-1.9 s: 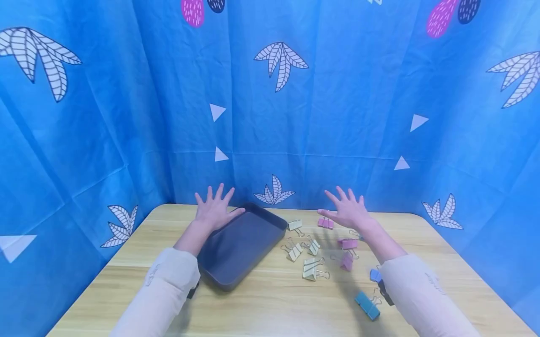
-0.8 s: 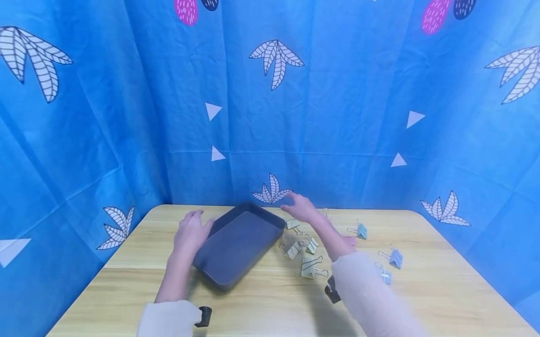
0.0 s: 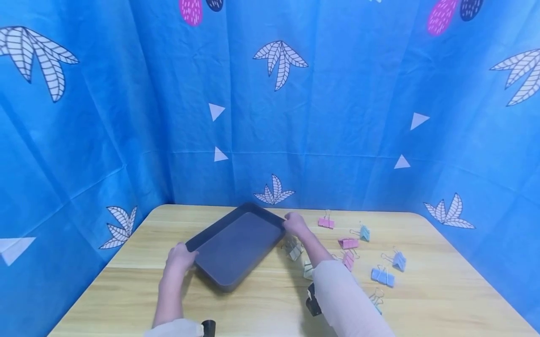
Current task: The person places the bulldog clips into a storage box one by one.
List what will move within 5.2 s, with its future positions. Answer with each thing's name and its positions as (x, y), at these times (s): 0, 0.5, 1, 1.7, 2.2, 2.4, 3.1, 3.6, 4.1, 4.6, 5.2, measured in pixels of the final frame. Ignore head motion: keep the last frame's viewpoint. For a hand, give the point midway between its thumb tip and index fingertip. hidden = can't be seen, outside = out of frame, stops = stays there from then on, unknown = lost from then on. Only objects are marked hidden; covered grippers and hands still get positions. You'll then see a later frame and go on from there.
dark gray rectangular tray: (238, 244) (237, 246) (235, 245) (235, 243) (233, 236) (232, 235) (233, 235) (237, 235) stops
right hand: (282, 221) (283, 225) (282, 229) (281, 230) (280, 232) (279, 236) (278, 231) (281, 234) (282, 233) (284, 231) (299, 217)

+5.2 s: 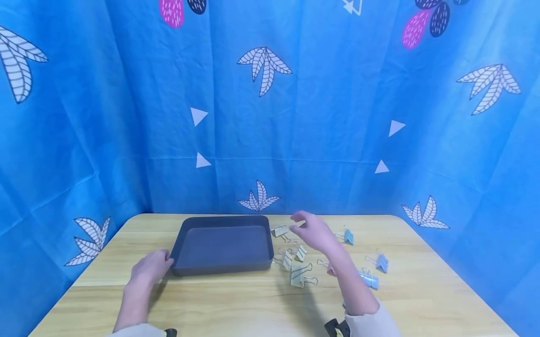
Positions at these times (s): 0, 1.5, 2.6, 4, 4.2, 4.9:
large pale yellow bulldog clip: (297, 277) (297, 277) (304, 272) (306, 275) (306, 273) (310, 268)
right hand: (286, 223) (309, 269) (310, 266) (306, 271) (306, 270) (307, 263)

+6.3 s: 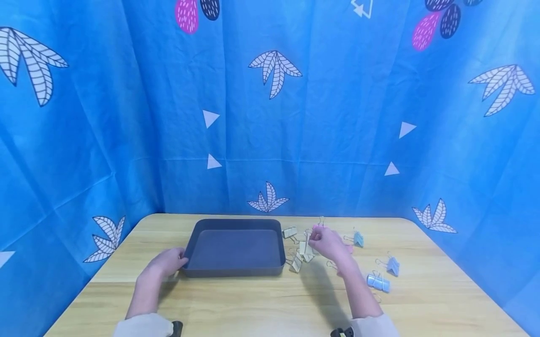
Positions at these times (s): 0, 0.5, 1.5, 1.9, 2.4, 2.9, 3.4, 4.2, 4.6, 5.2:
large pale yellow bulldog clip: (306, 249) (299, 245) (273, 248) (270, 256) (269, 262) stops
right hand: (306, 245) (299, 241) (273, 244) (268, 251) (270, 257) (273, 260) (271, 251) (288, 233) (290, 241) (290, 254)

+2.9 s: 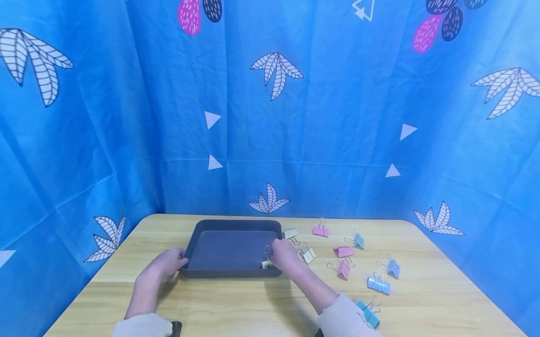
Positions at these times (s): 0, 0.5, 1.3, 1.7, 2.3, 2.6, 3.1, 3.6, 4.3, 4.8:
right hand: (273, 260) (271, 252) (289, 234) (291, 242) (290, 255) (290, 258) (292, 260) (292, 261) (294, 256) (294, 252)

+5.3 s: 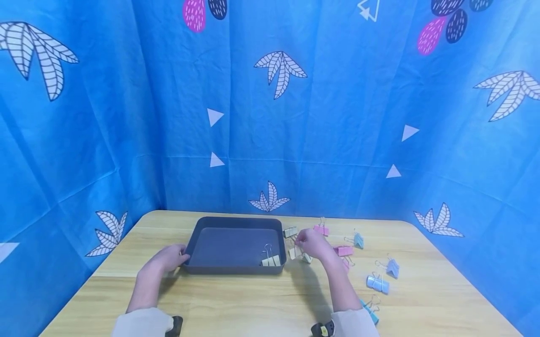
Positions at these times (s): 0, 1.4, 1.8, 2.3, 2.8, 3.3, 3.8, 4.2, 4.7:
pale yellow bulldog clip: (295, 252) (276, 236) (272, 248) stops
right hand: (293, 246) (275, 230) (269, 241) (271, 246) (273, 246) (280, 235) (300, 240) (306, 251) (306, 252)

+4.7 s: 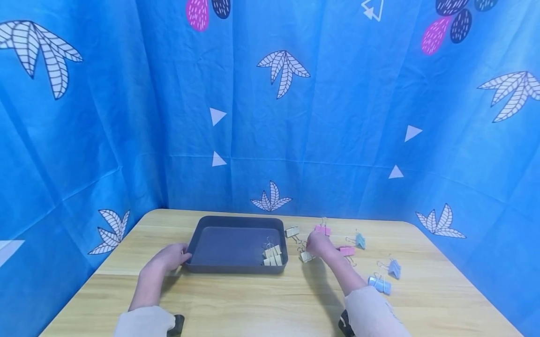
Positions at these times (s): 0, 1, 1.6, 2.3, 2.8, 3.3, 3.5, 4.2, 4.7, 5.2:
pale yellow bulldog clip: (307, 256) (305, 249) (300, 241) (291, 235) (286, 235) (282, 233) (280, 232) (276, 232) (273, 238) (272, 242)
right hand: (307, 252) (309, 243) (305, 239) (293, 232) (288, 230) (281, 228) (279, 227) (275, 226) (270, 232) (271, 236)

